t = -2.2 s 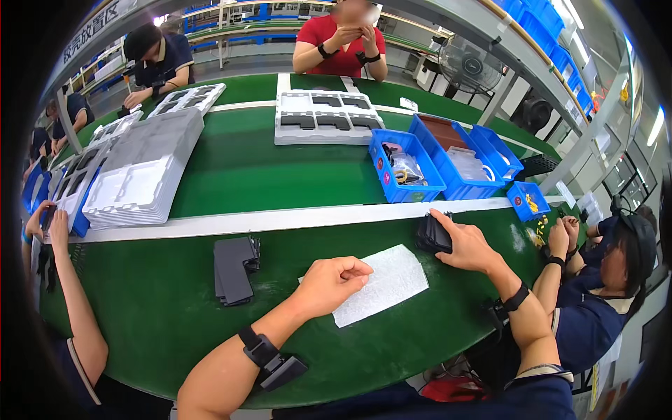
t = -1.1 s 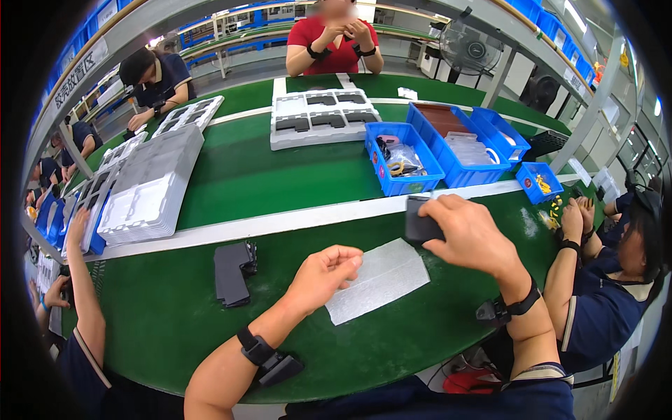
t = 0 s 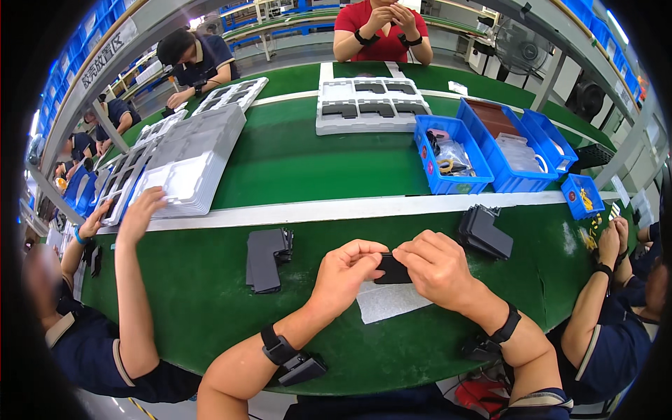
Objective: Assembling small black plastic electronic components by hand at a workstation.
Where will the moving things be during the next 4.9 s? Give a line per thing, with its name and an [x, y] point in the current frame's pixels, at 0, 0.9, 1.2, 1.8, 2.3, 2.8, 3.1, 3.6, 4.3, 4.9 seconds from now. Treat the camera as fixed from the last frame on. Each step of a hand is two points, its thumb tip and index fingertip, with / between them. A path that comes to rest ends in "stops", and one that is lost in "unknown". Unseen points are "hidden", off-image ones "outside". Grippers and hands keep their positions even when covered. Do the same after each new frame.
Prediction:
black L-shaped plastic component: [393, 270] [397, 273] [399, 274] [393, 269] [385, 269] [394, 267] [347, 268] [275, 255] [266, 253] [266, 253]
black L-shaped plastic component: [487, 232] [487, 232] [487, 232] [487, 232] [487, 232] [487, 232] [482, 229] [474, 225] [464, 223] [394, 270]
left hand: [379, 255]/[384, 250] [389, 261]/[390, 260] [390, 261]/[391, 258] [388, 261]/[386, 259] [387, 261]/[385, 251] [386, 262]/[384, 252] [348, 234]/[347, 218] [292, 260]/[289, 222] [391, 268]/[388, 245] [382, 257]/[382, 252]
right hand: [408, 258]/[401, 254] [404, 262]/[403, 257] [403, 261]/[399, 255] [400, 265]/[395, 252] [400, 262]/[405, 258] [400, 263]/[403, 258] [435, 250]/[443, 234] [481, 243]/[485, 219] [467, 244]/[473, 225] [400, 258]/[401, 250]

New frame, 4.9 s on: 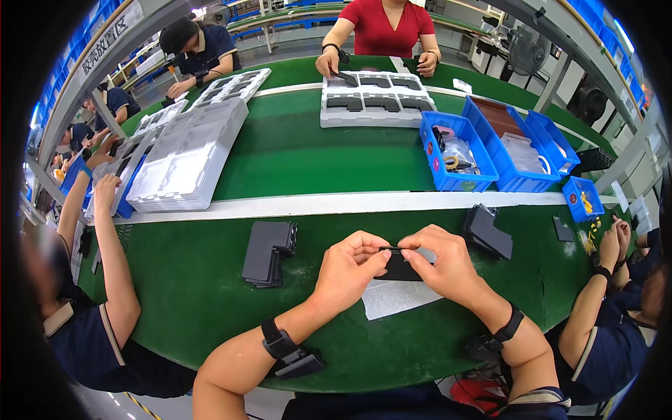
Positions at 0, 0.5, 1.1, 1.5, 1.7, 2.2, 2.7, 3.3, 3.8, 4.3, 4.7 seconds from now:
black L-shaped plastic component: [399, 266] [400, 263] [402, 266] [413, 263] [392, 264] [396, 262] [391, 267] [260, 248] stops
black L-shaped plastic component: [488, 232] [488, 232] [488, 232] [488, 232] [488, 232] [488, 232] [488, 232] [477, 224] [479, 225] [396, 262] [400, 266]
left hand: [388, 253]/[387, 247] [384, 253]/[386, 247] [394, 260]/[395, 257] [397, 260]/[397, 256] [387, 258]/[388, 255] [390, 255]/[388, 247] [387, 254]/[388, 234] [283, 214]/[279, 207] [399, 269]/[400, 265] [386, 250]/[391, 239] [388, 255]/[392, 249]
right hand: [405, 255]/[407, 246] [413, 253]/[409, 244] [409, 258]/[409, 255] [408, 258]/[406, 250] [399, 260]/[398, 250] [407, 255]/[408, 249] [412, 263]/[412, 253] [481, 242]/[492, 226] [485, 247]/[489, 222] [408, 269]/[420, 249] [418, 256]/[409, 250]

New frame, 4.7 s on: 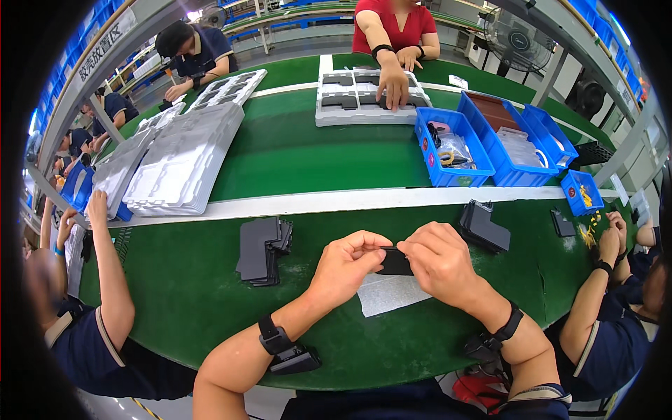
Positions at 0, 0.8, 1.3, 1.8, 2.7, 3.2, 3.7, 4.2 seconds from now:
black L-shaped plastic component: [395, 261] [402, 266] [400, 263] [394, 258] [394, 258] [263, 235] [255, 242] [255, 242]
black L-shaped plastic component: [486, 226] [486, 226] [486, 226] [486, 226] [486, 226] [486, 226] [485, 221] [393, 251]
left hand: [384, 252]/[388, 245] [393, 258]/[394, 253] [389, 257]/[389, 254] [392, 254]/[387, 253] [388, 259]/[387, 247] [283, 199]/[283, 201] [366, 228]/[370, 218] [388, 244]/[389, 232]
right hand: [414, 252]/[404, 245] [410, 256]/[411, 253] [404, 256]/[403, 250] [403, 256]/[401, 245] [406, 257]/[407, 253] [476, 231]/[483, 222] [483, 239]/[488, 218] [407, 271]/[411, 257]

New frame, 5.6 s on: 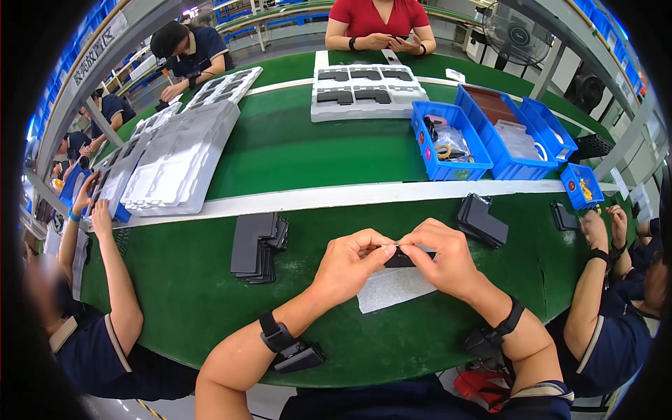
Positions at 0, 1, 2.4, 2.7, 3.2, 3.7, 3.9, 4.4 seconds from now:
black L-shaped plastic component: [400, 258] [391, 250] [334, 237] [329, 229] stops
black L-shaped plastic component: [484, 220] [484, 220] [484, 220] [484, 220] [474, 219] [396, 254] [399, 258] [411, 260]
left hand: [392, 249]/[392, 250] [386, 243]/[383, 239] [357, 269]/[369, 239] [334, 263]/[366, 233] [327, 246]/[346, 215] [390, 249]/[387, 229] [388, 251]/[388, 242] [389, 256]/[389, 250]
right hand: [406, 250]/[406, 245] [404, 247]/[403, 234] [484, 241]/[473, 195] [479, 242]/[462, 196] [477, 235]/[471, 204] [413, 265]/[411, 254] [404, 257]/[417, 244] [408, 255]/[403, 246]

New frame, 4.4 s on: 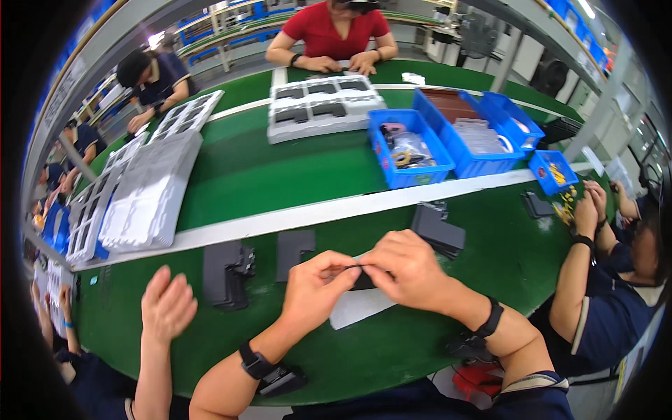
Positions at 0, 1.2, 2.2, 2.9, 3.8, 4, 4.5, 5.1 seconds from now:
black L-shaped plastic component: [363, 277] [358, 281] [351, 269] [314, 271] [279, 255] [263, 268] stops
black L-shaped plastic component: [439, 228] [439, 228] [439, 228] [439, 228] [427, 222] [426, 221] [354, 272] [361, 274]
left hand: [354, 271]/[355, 264] [359, 268]/[362, 268] [352, 260]/[350, 254] [324, 239]/[322, 227] [287, 266]/[283, 240] [319, 261]/[314, 233] [347, 259]/[348, 251] [344, 261]/[349, 257]
right hand: [373, 267]/[366, 260] [373, 266]/[373, 263] [368, 261]/[369, 250] [365, 270]/[365, 260] [436, 241]/[442, 218] [437, 241]/[439, 218] [372, 275]/[376, 258] [379, 261]/[367, 251]

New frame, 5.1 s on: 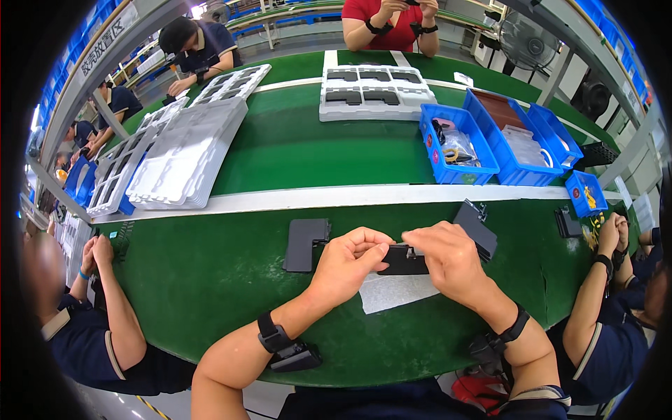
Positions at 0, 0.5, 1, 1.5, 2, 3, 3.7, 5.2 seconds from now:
black L-shaped plastic component: [402, 260] [405, 267] [400, 260] [395, 257] [396, 256] [319, 230] [295, 239] [295, 239]
black L-shaped plastic component: [476, 229] [476, 229] [476, 229] [476, 229] [476, 229] [467, 222] [402, 245] [402, 261]
left hand: [385, 246]/[389, 243] [395, 257]/[396, 253] [391, 252]/[392, 251] [391, 250]/[389, 247] [392, 253]/[392, 240] [330, 241]/[330, 218] [386, 246]/[380, 226] [393, 252]/[394, 251]
right hand: [419, 251]/[410, 239] [412, 255]/[414, 251] [407, 256]/[404, 249] [404, 253]/[404, 243] [405, 251]/[410, 248] [473, 241]/[481, 221] [429, 261]/[429, 250] [411, 255]/[411, 250]

